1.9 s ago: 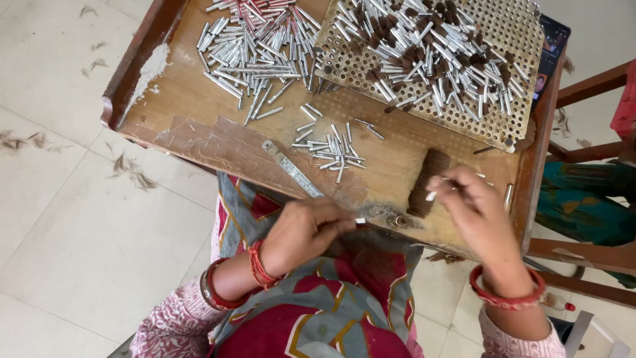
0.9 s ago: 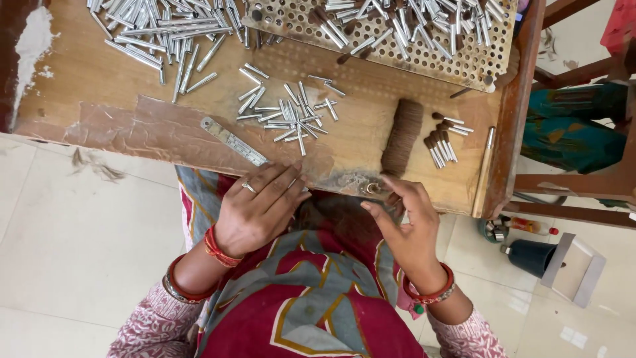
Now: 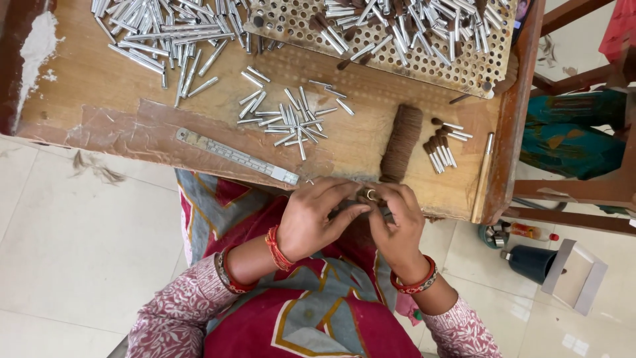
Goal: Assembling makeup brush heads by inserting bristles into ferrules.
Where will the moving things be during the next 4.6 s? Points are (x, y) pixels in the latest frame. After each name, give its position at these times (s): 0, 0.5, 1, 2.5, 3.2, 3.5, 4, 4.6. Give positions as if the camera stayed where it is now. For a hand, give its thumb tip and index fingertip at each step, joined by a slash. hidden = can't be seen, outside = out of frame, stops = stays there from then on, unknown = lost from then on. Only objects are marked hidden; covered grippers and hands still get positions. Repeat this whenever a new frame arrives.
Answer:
silver ferrule: (301, 148) (301, 148) (301, 148) (301, 148) (301, 148) (301, 148) (301, 148) (346, 181)
small tuft of brown bristles: (373, 194) (372, 197) (371, 193) (368, 219) (361, 219) (366, 226) (358, 229) (373, 218)
left hand: (364, 210)/(357, 187) (370, 209)/(363, 186) (361, 202)/(361, 187) (357, 214)/(367, 221) (353, 221)/(353, 222) (357, 226)/(354, 229) (345, 223)/(343, 219) (329, 187)/(337, 177)
right hand: (374, 202)/(372, 186) (376, 207)/(373, 189) (366, 216)/(370, 185) (378, 221)/(377, 213) (361, 251)/(361, 219) (364, 236)/(367, 214) (371, 233)/(365, 222) (382, 222)/(381, 213)

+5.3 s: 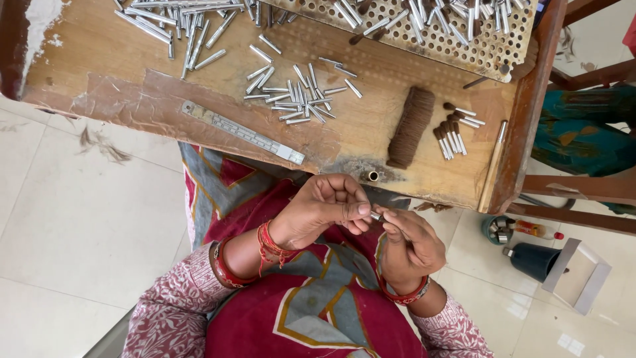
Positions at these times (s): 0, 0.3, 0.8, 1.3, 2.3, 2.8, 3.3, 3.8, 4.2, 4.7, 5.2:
wooden rod with metal tip: (493, 166) (493, 166) (493, 166) (493, 166) (493, 166) (493, 166) (493, 166) (502, 161) (456, 194) (394, 211) (420, 203)
silver ferrule: (374, 215) (374, 218) (367, 206) (370, 208) (375, 213) (379, 208) (370, 208) (344, 169) (346, 153) (359, 165) (361, 149)
small tuft of brown bristles: (382, 219) (382, 222) (374, 210) (376, 212) (381, 216) (387, 211) hidden hidden hidden hidden (360, 140)
left hand: (360, 206)/(364, 202) (361, 209)/(364, 206) (356, 199)/(357, 195) (357, 205)/(359, 198) (360, 208)/(364, 202) (360, 207)/(362, 200) (365, 212)/(368, 201) (342, 171)/(344, 165) (337, 155)/(338, 148) (349, 168)/(350, 159) (358, 165)/(358, 149)
right hand: (387, 220)/(390, 214) (386, 221)/(388, 214) (377, 215)/(379, 202) (378, 218)/(380, 199) (384, 222)/(387, 206) (368, 237)/(392, 204) (383, 216)/(393, 205) (497, 162)/(508, 163) (456, 183)/(463, 165) (384, 203)/(381, 185) (403, 202)/(403, 182)

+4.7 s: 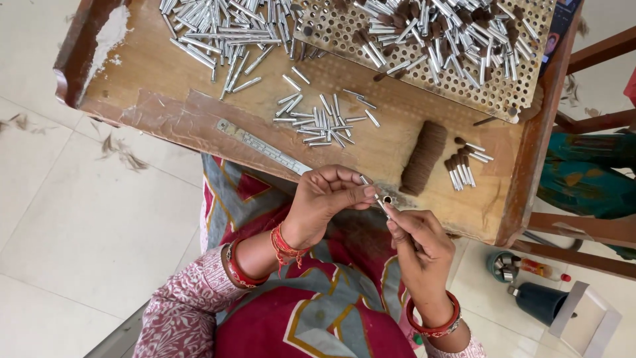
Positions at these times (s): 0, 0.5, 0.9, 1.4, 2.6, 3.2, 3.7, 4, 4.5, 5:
wooden rod with metal tip: (402, 231) (425, 224) (494, 193) stops
silver ferrule: (370, 188) (373, 174) (390, 207) (387, 221) (391, 220) (386, 222) (383, 224) (383, 229) (382, 231) (355, 228)
small tuft of brown bristles: hidden (373, 166) (397, 203) (393, 216) (396, 209) (387, 211) (391, 218) (389, 225) (387, 227) (354, 222)
left hand: (361, 190)/(362, 181) (370, 187)/(370, 173) (384, 216)/(385, 204) (384, 229)/(383, 222) (373, 241)/(387, 227) (382, 231)/(384, 216) (370, 228)/(381, 220) (374, 237)/(380, 230) (375, 241)/(379, 232) (350, 232)/(354, 225)
right hand: (392, 225)/(390, 207) (410, 226)/(411, 206) (471, 207)/(477, 195) (394, 223)/(396, 214) (390, 228)/(391, 225) (382, 235)/(399, 227) (401, 225)/(398, 212) (390, 227)/(390, 220) (393, 227)/(392, 224) (356, 243)/(364, 227)

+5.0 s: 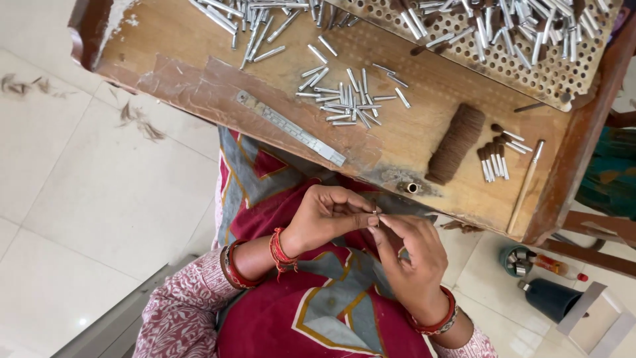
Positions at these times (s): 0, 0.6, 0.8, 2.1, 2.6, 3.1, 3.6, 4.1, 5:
steel ruler: (291, 128) (312, 136) (316, 139) (323, 126) stops
small brass shaping cup: (411, 188) (411, 188) (411, 188) (411, 188) (411, 188) (421, 197) (416, 178) (411, 156) (411, 156)
long stack of brown bristles: (455, 143) (455, 143) (455, 143) (455, 143) (455, 143) (455, 143) (458, 161) (458, 160) (468, 155)
silver ferrule: (377, 216) (370, 194) (369, 192) hidden (504, 177) (504, 177) hidden hidden hidden
small tuft of brown bristles: (376, 209) (362, 184) (360, 184) hidden (500, 161) (500, 161) hidden hidden hidden
left hand: (369, 219)/(373, 212) (333, 185)/(339, 155) (334, 189)/(345, 163) (435, 174)/(438, 165) (468, 165)/(475, 153) (416, 208)/(423, 188) (418, 195)/(423, 158) (452, 179)/(448, 135) (465, 195)/(461, 136)
right hand: (375, 231)/(385, 215) (376, 204)/(376, 193) (375, 202)/(375, 191) (494, 193)/(497, 179) (464, 216)/(455, 190) (478, 201)/(488, 182) (481, 160)/(496, 130) (473, 168)/(484, 131) (480, 227)/(492, 179)

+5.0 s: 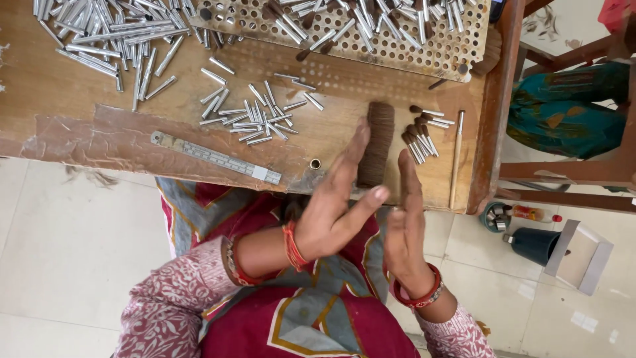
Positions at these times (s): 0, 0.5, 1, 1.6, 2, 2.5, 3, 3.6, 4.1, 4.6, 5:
small brass shaping cup: (315, 164) (315, 164) (315, 164) (315, 164) (315, 164) (315, 164) (315, 164) (315, 164) (315, 164) (343, 204) (342, 208)
long stack of brown bristles: (376, 144) (384, 148) (385, 148) (385, 156) (382, 152) (376, 135) stops
small tuft of brown bristles: hidden hidden hidden hidden (367, 192) (374, 196) (355, 203) (361, 216) (366, 211) (357, 202) (352, 206)
left hand: (373, 191)/(359, 129) (370, 150)/(398, 117) (374, 168)/(401, 101) (373, 171)/(402, 108) (376, 158)/(408, 109) (376, 178)/(390, 122) (351, 213)/(348, 199) (355, 222)/(357, 222) (322, 188)/(309, 165) (334, 210)/(336, 192) (331, 213)/(338, 199)
right hand: (402, 215)/(410, 160) (402, 203)/(381, 181) (400, 209)/(380, 187) (380, 196)/(378, 187) (377, 202)/(374, 192) (379, 203)/(376, 190) (367, 214)/(367, 204) (363, 228)/(365, 214) (368, 215)/(371, 208) (366, 207)/(365, 199) (355, 216)/(358, 199)

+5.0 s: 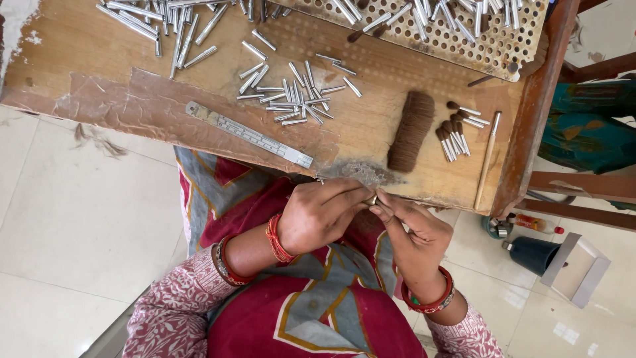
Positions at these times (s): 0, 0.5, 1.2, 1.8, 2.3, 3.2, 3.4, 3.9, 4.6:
small brass shaping cup: (373, 200) (366, 203) (384, 193) (382, 183) (384, 186) (382, 183) (381, 183) (379, 181) (378, 179)
small tuft of brown bristles: (378, 200) (378, 202) (387, 192) (384, 183) (386, 186) (385, 183) (384, 183) (393, 184) (376, 214)
left hand: (357, 205)/(368, 191) (361, 211)/(364, 182) (307, 146)/(303, 136) (375, 202)/(367, 175) (382, 201)/(375, 173) (372, 192)/(372, 176) (370, 193)/(372, 178) (376, 209)/(368, 185) (367, 215)/(375, 217)
right hand: (378, 211)/(384, 193) (375, 220)/(384, 193) (381, 197)/(385, 185) (384, 193)/(384, 175) (387, 197)/(383, 173) (382, 199)/(387, 172) (380, 193)/(382, 173) (401, 189)/(399, 182) (387, 219)/(386, 210)

